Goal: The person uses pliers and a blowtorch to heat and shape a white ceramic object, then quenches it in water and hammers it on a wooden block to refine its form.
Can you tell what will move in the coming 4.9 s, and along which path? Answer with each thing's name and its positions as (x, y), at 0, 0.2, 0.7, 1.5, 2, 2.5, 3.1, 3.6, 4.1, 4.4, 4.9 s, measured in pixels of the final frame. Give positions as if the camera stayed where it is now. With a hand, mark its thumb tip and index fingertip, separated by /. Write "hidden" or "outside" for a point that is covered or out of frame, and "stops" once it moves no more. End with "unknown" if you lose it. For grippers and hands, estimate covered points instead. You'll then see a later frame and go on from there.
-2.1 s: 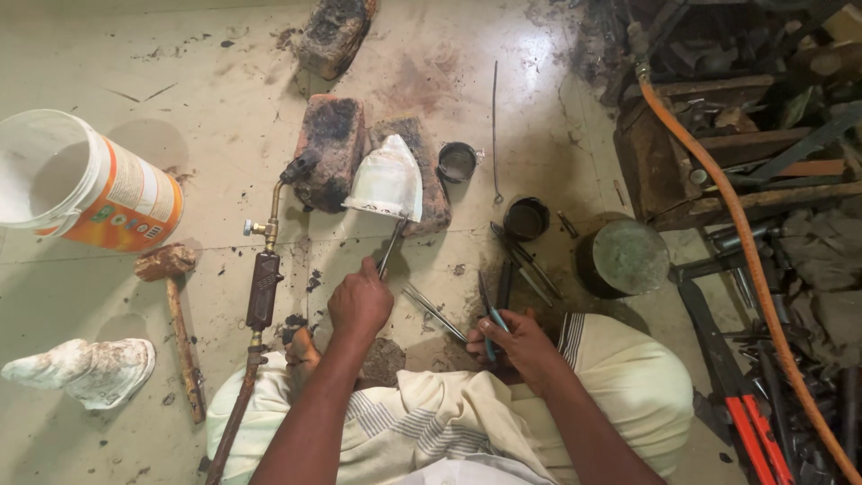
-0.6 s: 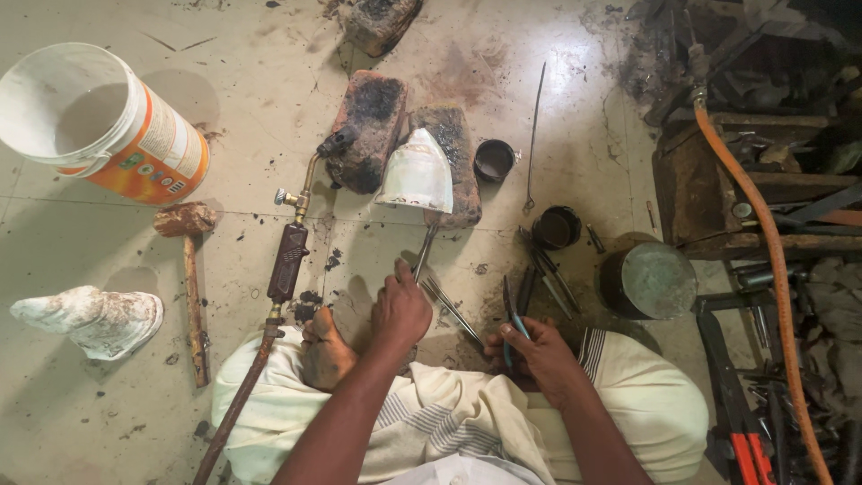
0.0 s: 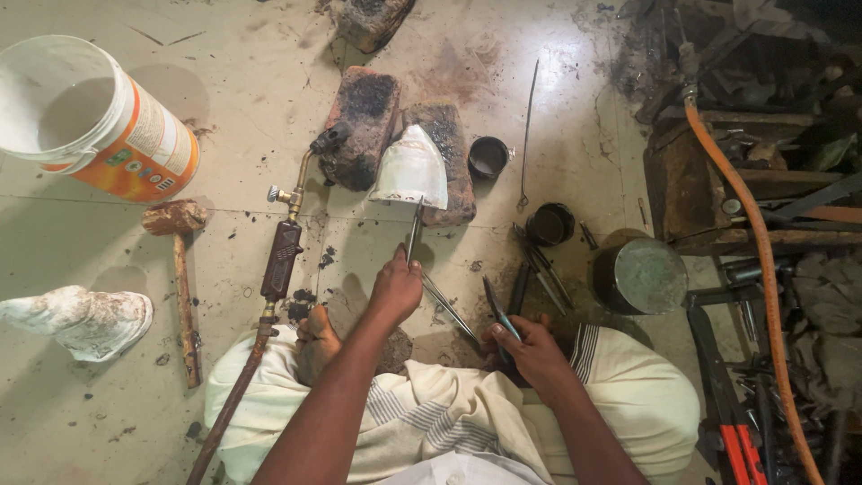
white curved cone-shaped piece: (412, 170) (412, 169) (432, 166) (479, 170) (498, 155) (512, 138) (520, 120) (530, 108) (567, 83) (585, 59) (614, 55)
long dark metal pliers: (414, 234) (412, 232) (426, 223) (476, 225) (495, 210) (508, 194) (515, 177) (523, 166) (559, 140) (578, 114) (609, 110)
blue-handled pliers: (498, 313) (497, 313) (511, 217) (519, 193) (533, 180) (546, 163) (579, 131) (594, 166) (636, 115) (654, 107) (665, 99)
left hand: (413, 261)/(401, 247) (416, 255)/(409, 257) (430, 245)/(429, 253) (484, 244)/(484, 254) (499, 230)/(498, 238) (511, 216)/(515, 228) (522, 197)/(528, 210) (529, 186)/(537, 199) (567, 162)/(573, 177) (588, 134)/(590, 152) (614, 131)/(609, 152)
right hand: (494, 327)/(485, 337) (493, 327)/(489, 343) (520, 235)/(529, 227) (544, 208)/(545, 202) (562, 197)/(556, 193) (572, 181)/(574, 183) (596, 150)/(595, 149) (605, 174)/(612, 188) (642, 112)/(655, 123) (674, 96)/(688, 104) (677, 82)/(706, 85)

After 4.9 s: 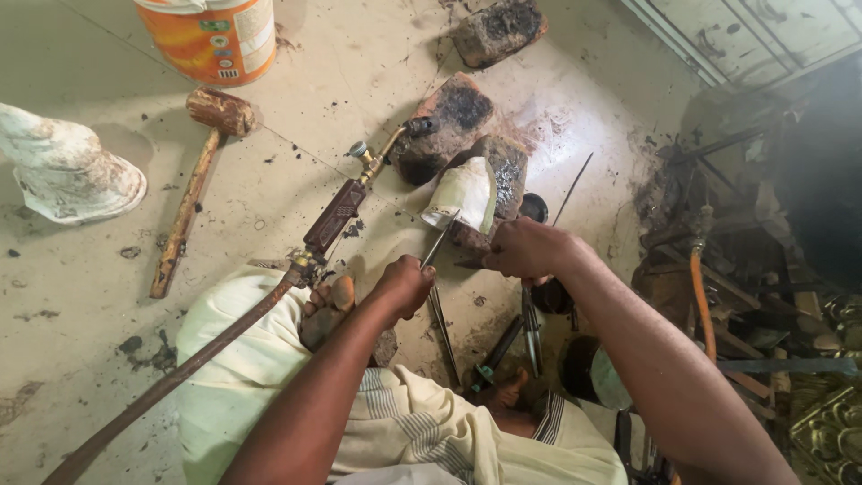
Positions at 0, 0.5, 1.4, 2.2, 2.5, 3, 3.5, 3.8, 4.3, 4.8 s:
white curved cone-shaped piece: (463, 195) (471, 197) (433, 157) (415, 155) (404, 152) (406, 153) (410, 150) (409, 149) (409, 149) (404, 156)
long dark metal pliers: (439, 242) (436, 245) (390, 205) (371, 202) (353, 197) (357, 201) (348, 199) (361, 203) (390, 196) (364, 206)
blue-handled pliers: (475, 264) (491, 329) (462, 249) (420, 275) (409, 270) (403, 276) (401, 276) (400, 275) (400, 273) (365, 244)
left hand: (432, 266)/(423, 281) (424, 271)/(411, 275) (364, 220)/(365, 218) (359, 217)/(350, 215) (338, 217)/(326, 225) (340, 218)/(334, 222) (330, 216)/(323, 210) (345, 229)/(339, 239) (393, 218)/(382, 228) (357, 229)/(347, 238)
right hand: (489, 255)/(513, 270) (509, 339)/(515, 352) (463, 255)/(454, 270) (420, 280)/(409, 298) (410, 279)/(399, 297) (404, 285)/(394, 302) (401, 283)/(394, 299) (399, 281)/(391, 299) (399, 280)/(389, 297) (364, 249)/(357, 269)

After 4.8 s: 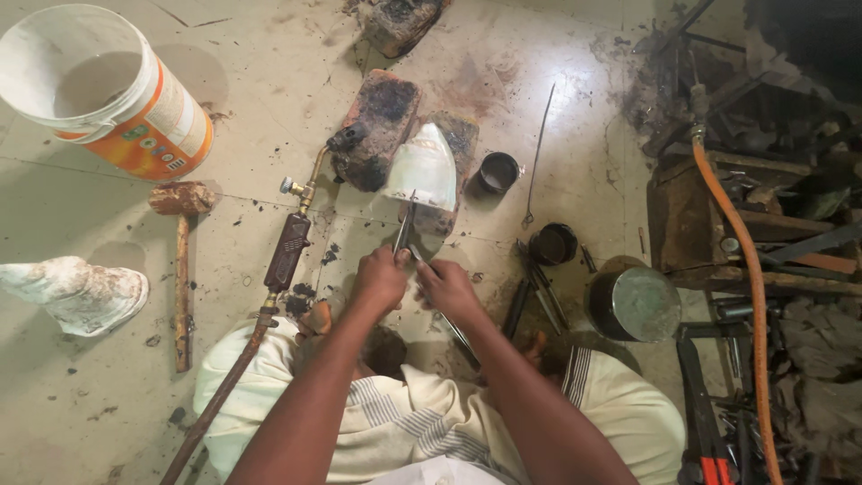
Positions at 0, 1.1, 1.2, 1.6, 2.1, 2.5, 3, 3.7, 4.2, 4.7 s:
white curved cone-shaped piece: (423, 168) (423, 173) (424, 173) (413, 175) (413, 175) (413, 175) (413, 175) (413, 175) (397, 183) (389, 189)
long dark metal pliers: (405, 226) (381, 236) (381, 237) (382, 237) (434, 215) (425, 209) (413, 216) (419, 222) (417, 217) (396, 245)
blue-handled pliers: (419, 260) (447, 296) (449, 298) (457, 299) (456, 292) (449, 299) (440, 303) (435, 307) (463, 295) (455, 278)
left hand: (406, 250)/(401, 261) (380, 247)/(390, 254) (379, 250)/(387, 258) (379, 259)/(376, 272) (440, 237)/(431, 242) (437, 228)/(441, 240) (421, 228)/(427, 234) (425, 242)/(424, 253) (432, 234)/(414, 239) (399, 273)/(393, 273)
right hand: (420, 265)/(420, 285) (451, 300)/(446, 319) (453, 302)/(448, 320) (461, 305)/(458, 322) (460, 301)/(455, 315) (451, 306)/(446, 321) (445, 311)/(440, 327) (442, 313)/(437, 331) (465, 301)/(459, 314) (462, 283)/(455, 298)

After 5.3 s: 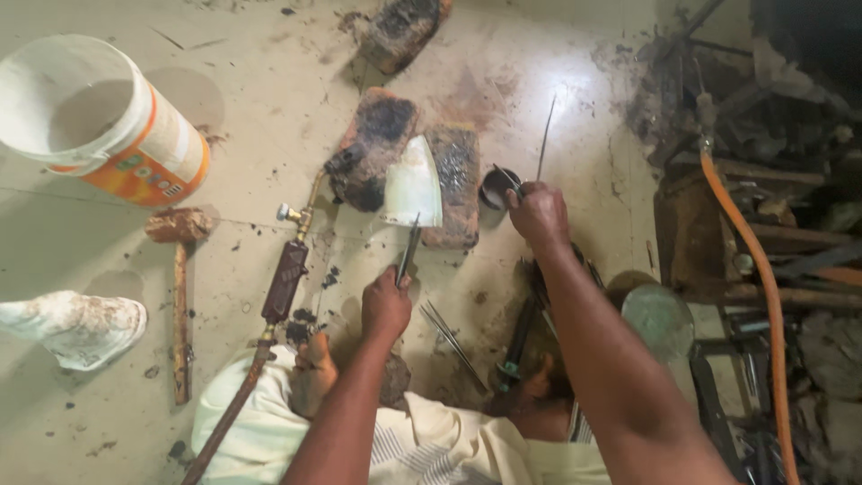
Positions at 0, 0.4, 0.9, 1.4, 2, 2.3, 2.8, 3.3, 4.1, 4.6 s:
white curved cone-shaped piece: (412, 186) (421, 198) (428, 203) (402, 186) stops
long dark metal pliers: (408, 251) (414, 264) (424, 264) (420, 291) (391, 279) (353, 298) stops
blue-handled pliers: (509, 181) (500, 186) (522, 313) (498, 305) (464, 292) stops
long steel tweezers: (453, 345) (453, 345) (453, 345) (453, 345) (490, 362) (576, 302) (541, 280) (523, 284) (506, 272) (499, 251)
left hand: (407, 278)/(402, 276) (412, 291)/(408, 289) (422, 290)/(403, 272) (419, 330)/(384, 306) (424, 323)/(410, 290) (372, 359)/(369, 325) (364, 370)/(365, 331) (356, 383)/(360, 347) (339, 375)/(342, 339) (326, 362)/(328, 332)
right hand: (507, 191)/(522, 192) (497, 196)/(506, 200) (526, 328)/(537, 332) (500, 342)/(507, 327) (499, 329)/(499, 314) (608, 292)/(612, 284) (577, 270)/(574, 266) (573, 277)/(576, 273) (571, 274)/(569, 268) (573, 251)/(574, 254)

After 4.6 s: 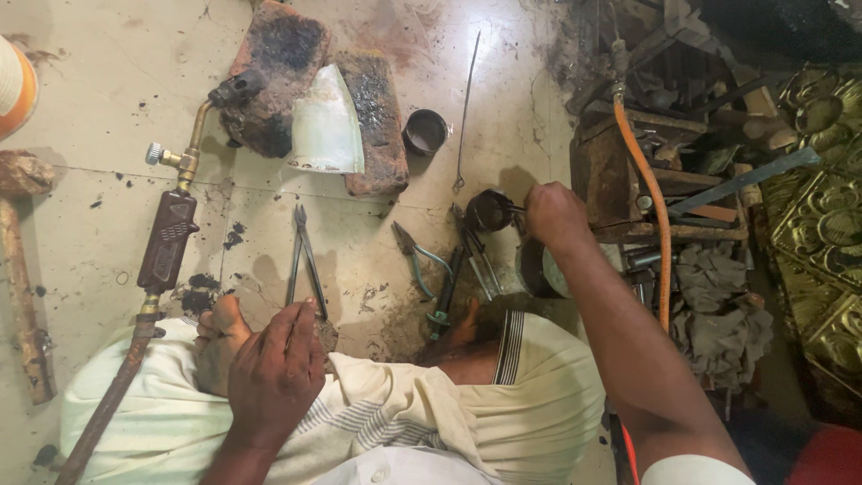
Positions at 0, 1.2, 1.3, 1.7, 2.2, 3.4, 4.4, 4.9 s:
long steel tweezers: (515, 209) (501, 200) (501, 206) (487, 203) (482, 193) (343, 123) (354, 252) (390, 251)
gas blowtorch with hose: (171, 226) (171, 226) (171, 226) (171, 226) (171, 226) (171, 226) (150, 156) (219, 221)
left hand: (309, 333)/(309, 302) (282, 326)/(280, 294) (281, 324)/(279, 293) (272, 320)/(270, 288) (267, 317)/(264, 283) (291, 286)/(287, 252) (184, 177)/(192, 173) (251, 263)/(246, 258)
right hand: (534, 205)/(534, 208) (520, 189)/(520, 192) (518, 197)/(522, 199) (502, 210)/(500, 202) (503, 200)/(499, 197) (386, 121)/(379, 124) (383, 263)/(382, 260) (293, 208)/(301, 166)

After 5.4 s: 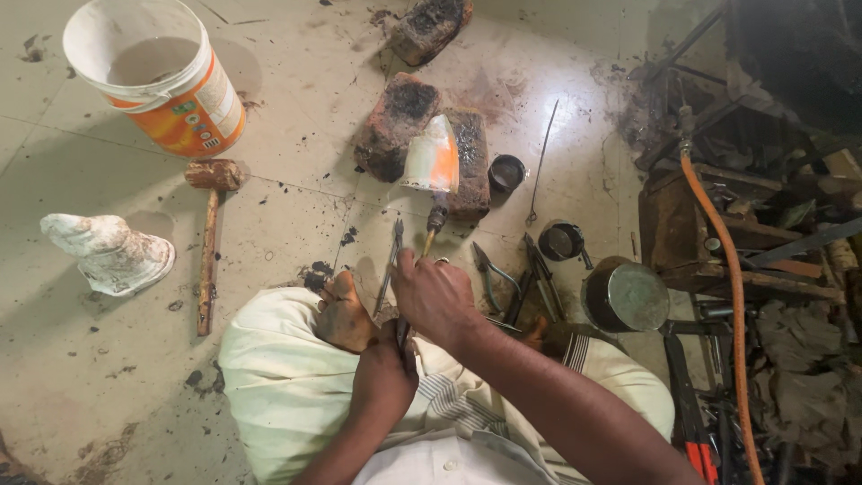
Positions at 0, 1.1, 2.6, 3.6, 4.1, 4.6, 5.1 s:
gas blowtorch with hose: (411, 303) (411, 308) (424, 319) (425, 312) (398, 327) (381, 333) (399, 309)
thin metal rod with loop end: (541, 160) (541, 160) (541, 160) (541, 160) (557, 146) (551, 158) (600, 161)
left hand: (409, 347)/(401, 326) (409, 349)/(401, 326) (419, 358)/(410, 340) (419, 354)/(408, 334) (398, 371)/(384, 347) (381, 374)/(364, 357) (398, 346)/(385, 331)
right hand: (400, 279)/(411, 272) (402, 288)/(411, 275) (416, 299)/(427, 289) (417, 293)/(431, 255) (534, 212)/(534, 208) (523, 212)/(528, 215) (584, 286)/(579, 265)

